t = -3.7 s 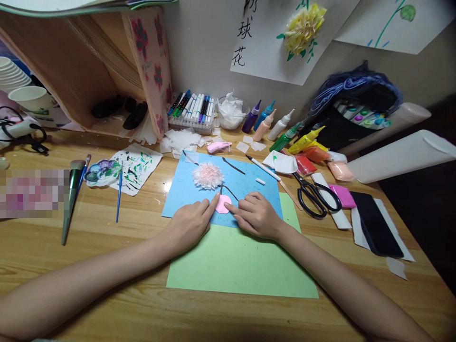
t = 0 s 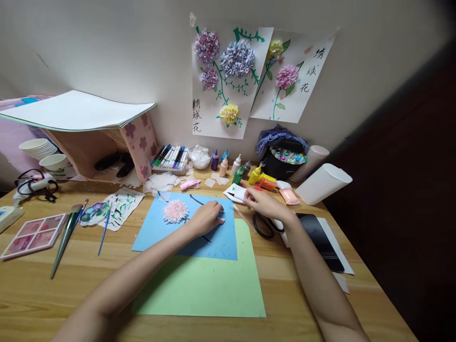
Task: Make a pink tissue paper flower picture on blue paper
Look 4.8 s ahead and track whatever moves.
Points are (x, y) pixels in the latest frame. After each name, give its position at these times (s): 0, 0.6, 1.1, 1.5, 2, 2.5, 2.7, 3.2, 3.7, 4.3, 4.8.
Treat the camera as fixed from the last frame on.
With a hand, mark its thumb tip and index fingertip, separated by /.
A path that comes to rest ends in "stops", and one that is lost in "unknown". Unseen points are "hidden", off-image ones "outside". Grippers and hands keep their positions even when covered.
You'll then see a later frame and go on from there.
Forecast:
white marker pen: (236, 199) (238, 209) (241, 230) (231, 232) (232, 232) (232, 233) (236, 230) (236, 232) (233, 234) (244, 226) (243, 228)
white pen cap: (222, 216) (220, 209) (208, 259) (205, 257) (205, 255) (204, 255) (204, 254) (204, 254) (204, 254) (204, 240) (212, 228)
left hand: (222, 219)/(222, 214) (223, 209)/(221, 209) (203, 262)/(209, 260) (201, 261)/(209, 256) (202, 258)/(209, 254) (202, 258)/(210, 254) (202, 257)/(210, 253) (201, 258)/(210, 253) (202, 258)/(210, 253) (203, 245)/(208, 240) (215, 230)/(215, 229)
right hand: (245, 199)/(246, 203) (244, 206)/(245, 208) (226, 227)/(225, 229) (210, 233)/(218, 236) (213, 234)/(223, 240) (214, 234)/(224, 240) (217, 232)/(227, 239) (218, 233)/(228, 239) (213, 235)/(223, 241) (226, 223)/(228, 224) (228, 225)/(232, 226)

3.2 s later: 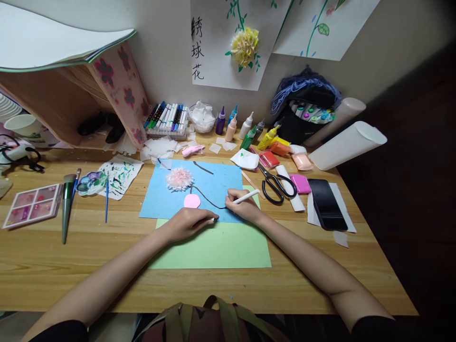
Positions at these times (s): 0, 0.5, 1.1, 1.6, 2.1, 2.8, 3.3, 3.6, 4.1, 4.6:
white marker pen: (244, 198) (240, 200) (253, 191) (253, 194) (246, 196) (230, 164) (220, 145) stops
white pen cap: (212, 219) (213, 220) (212, 207) (220, 195) (221, 197) hidden hidden hidden hidden hidden
left hand: (210, 223)/(218, 218) (211, 223)/(218, 218) (211, 212)/(216, 206) (223, 197)/(223, 196) (219, 199)/(221, 205) (157, 164)/(162, 163) (184, 153)/(186, 148) (181, 146)/(187, 144) (189, 147)/(191, 142) (192, 148)/(195, 141)
right hand: (225, 199)/(237, 204) (220, 201)/(231, 206) (235, 190)/(236, 191) (239, 192)/(242, 193) (227, 198)/(231, 199) (215, 146)/(209, 147) (195, 149)/(197, 148) (193, 145)/(194, 147) (189, 143)/(193, 144) (190, 141)/(196, 152)

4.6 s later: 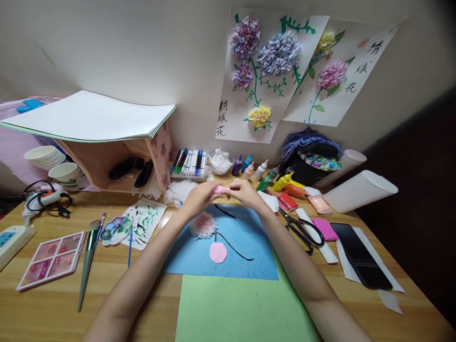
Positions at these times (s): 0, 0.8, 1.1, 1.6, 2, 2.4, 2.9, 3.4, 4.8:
wrapped lump of pink clay: (222, 190) (212, 191) (212, 199) (207, 195) (212, 190) (214, 195) (223, 192) stops
left hand: (221, 195)/(222, 188) (215, 179)/(221, 175) (220, 183)/(228, 187) (212, 178)/(219, 180) (222, 193)/(222, 194) (222, 199)/(222, 203) (222, 269)/(227, 249) (231, 310)/(230, 255) (224, 257)/(221, 260)
right hand: (221, 190)/(224, 198) (222, 189)/(219, 186) (217, 191)/(219, 189) (211, 192)/(210, 190) (220, 186)/(223, 177) (219, 186)/(220, 194) (233, 191)/(232, 188) (239, 251)/(224, 238) (238, 251)/(224, 237)

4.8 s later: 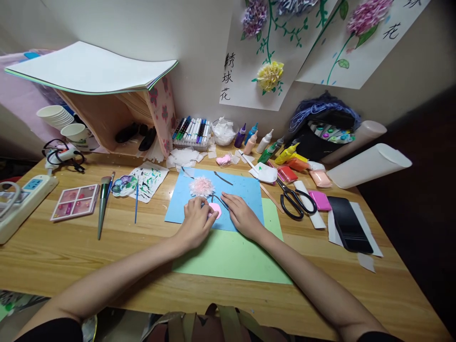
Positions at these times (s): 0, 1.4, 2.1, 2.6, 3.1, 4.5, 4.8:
left hand: (216, 210)/(214, 215) (198, 201)/(198, 210) (198, 201)/(198, 210) (198, 202)/(198, 210) (198, 202)/(199, 209) (211, 229)/(221, 207) (195, 209)/(202, 196)
right hand: (230, 209)/(218, 197) (218, 230)/(206, 216) (218, 227)/(207, 211) (222, 219)/(211, 206) (225, 223)/(212, 212) (226, 204)/(221, 187) (227, 204)/(220, 189)

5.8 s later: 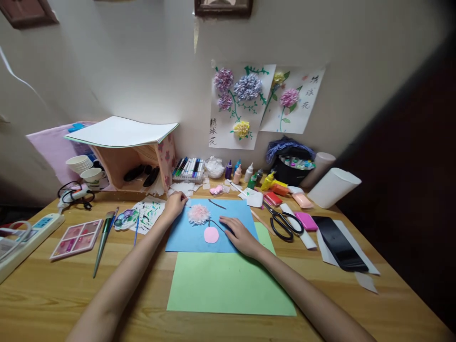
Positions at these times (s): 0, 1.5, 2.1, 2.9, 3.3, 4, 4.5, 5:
peach sculpting tool: (257, 218) (234, 209) (235, 225) (227, 223) (228, 225) (228, 223) (220, 228) (223, 227)
white tissue paper square: (188, 201) (188, 200) (213, 227) stops
left hand: (187, 198)/(187, 199) (191, 200)/(190, 202) (212, 227)/(211, 229) stops
right hand: (227, 227)/(220, 219) (239, 213)/(236, 211) (239, 219)/(235, 231) (228, 218)/(227, 230) (230, 221)/(227, 231) (229, 219)/(228, 231) (224, 226)/(223, 235) (225, 224)/(224, 235)

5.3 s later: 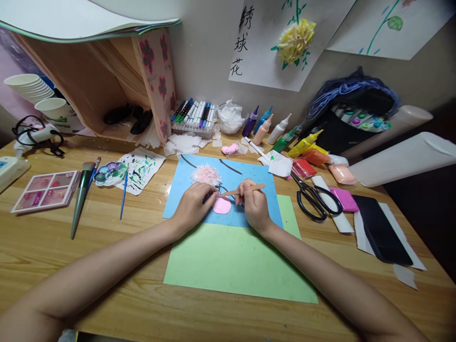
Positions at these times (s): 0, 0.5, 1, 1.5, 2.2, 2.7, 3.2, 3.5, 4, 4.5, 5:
peach sculpting tool: (243, 190) (240, 196) (241, 195) (241, 196) (240, 196) (239, 194) (277, 146) (253, 140) (270, 150) (242, 188) (254, 211)
white tissue paper square: hidden hidden hidden hidden hidden hidden (265, 155) (254, 149) (263, 155) (227, 197) (224, 199)
right hand: (245, 184)/(241, 199) (244, 191)/(239, 206) (245, 189)/(240, 205) (245, 191)/(240, 206) (244, 190)/(239, 205) (242, 188)/(238, 204) (272, 159)/(264, 153) (254, 151)/(249, 154) (262, 158)/(262, 158) (234, 194)/(236, 192) (271, 206)/(260, 225)

